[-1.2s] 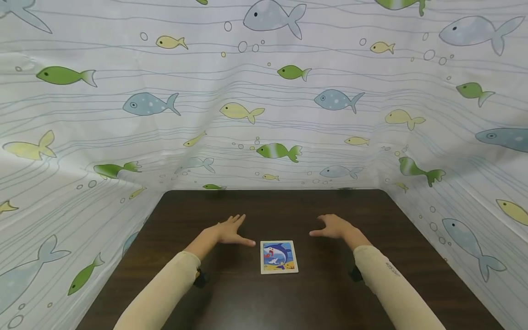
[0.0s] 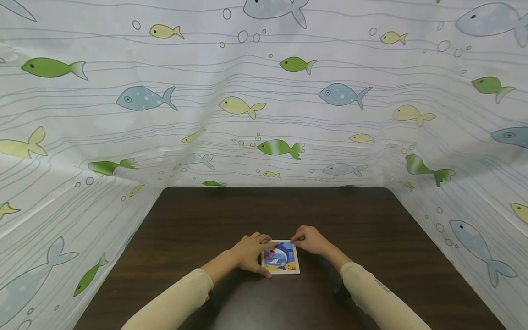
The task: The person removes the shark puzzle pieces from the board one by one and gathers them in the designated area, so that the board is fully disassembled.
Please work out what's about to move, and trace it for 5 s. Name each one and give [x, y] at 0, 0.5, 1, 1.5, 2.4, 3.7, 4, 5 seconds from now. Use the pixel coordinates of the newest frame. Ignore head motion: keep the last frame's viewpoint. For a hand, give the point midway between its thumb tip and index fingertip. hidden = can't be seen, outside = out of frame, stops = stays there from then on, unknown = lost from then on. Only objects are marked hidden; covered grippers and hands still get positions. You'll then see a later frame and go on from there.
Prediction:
light blue corner puzzle piece: [288, 246] [289, 245] [289, 245] [289, 246] [288, 246] [294, 242] [308, 239] [307, 239]
right hand: [290, 246] [287, 245] [288, 244] [288, 245] [291, 244] [295, 243] [307, 240] [308, 240]

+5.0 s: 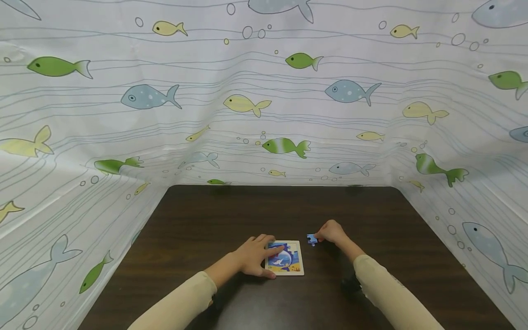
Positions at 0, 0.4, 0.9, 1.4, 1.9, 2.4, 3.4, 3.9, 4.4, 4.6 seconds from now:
dark blue edge puzzle piece: [284, 246] [284, 246] [284, 246] [284, 246] [284, 246] [284, 247] [283, 246] [288, 244] [325, 239] [331, 240]
right hand: [314, 240] [314, 240] [292, 246] [288, 251] [284, 247] [288, 251] [284, 247] [290, 246] [328, 241] [334, 241]

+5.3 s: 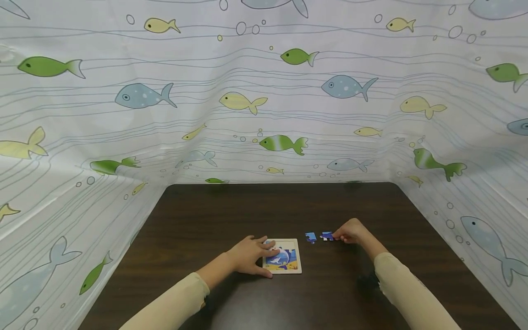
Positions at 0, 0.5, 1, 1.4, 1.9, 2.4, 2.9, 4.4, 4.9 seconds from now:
right hand: [330, 239] [330, 238] [330, 237] [307, 235] [279, 240] [272, 241] [274, 239] [269, 247] [268, 247]

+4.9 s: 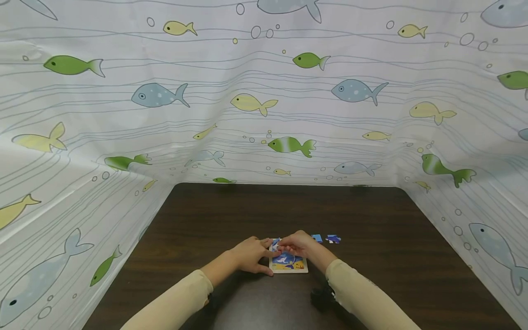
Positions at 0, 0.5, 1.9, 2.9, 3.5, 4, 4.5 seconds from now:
blue and white corner puzzle piece: [276, 244] [312, 234] [352, 238] hidden [351, 238] stops
right hand: [274, 247] [313, 239] [354, 242] [341, 241] [308, 245] [292, 248] [296, 249]

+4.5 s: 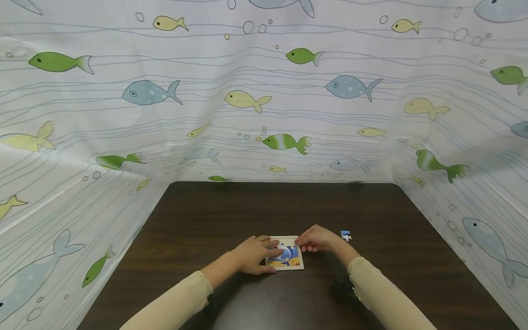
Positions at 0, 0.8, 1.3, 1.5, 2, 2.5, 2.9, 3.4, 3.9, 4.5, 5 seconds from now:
blue and violet side puzzle piece: [293, 252] [294, 253] [293, 252] [293, 253] [293, 253] [293, 251] [298, 248] [322, 250] [338, 251] [352, 251] [354, 254]
right hand: [292, 246] [291, 249] [291, 248] [291, 249] [291, 249] [292, 249] [298, 246] [323, 248] [338, 249] [352, 250] [354, 252]

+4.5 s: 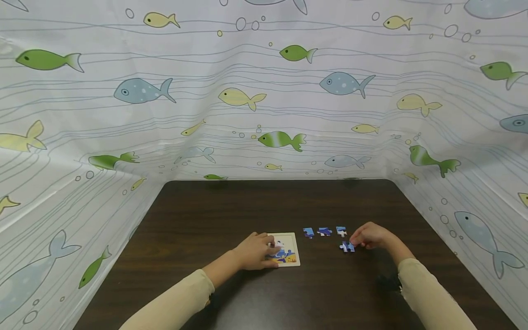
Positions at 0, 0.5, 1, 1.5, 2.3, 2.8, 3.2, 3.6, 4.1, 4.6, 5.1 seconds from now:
right hand: [347, 245] [349, 247] [351, 247] [350, 246] [350, 246] [337, 237] [302, 238] [285, 240] [279, 242] stops

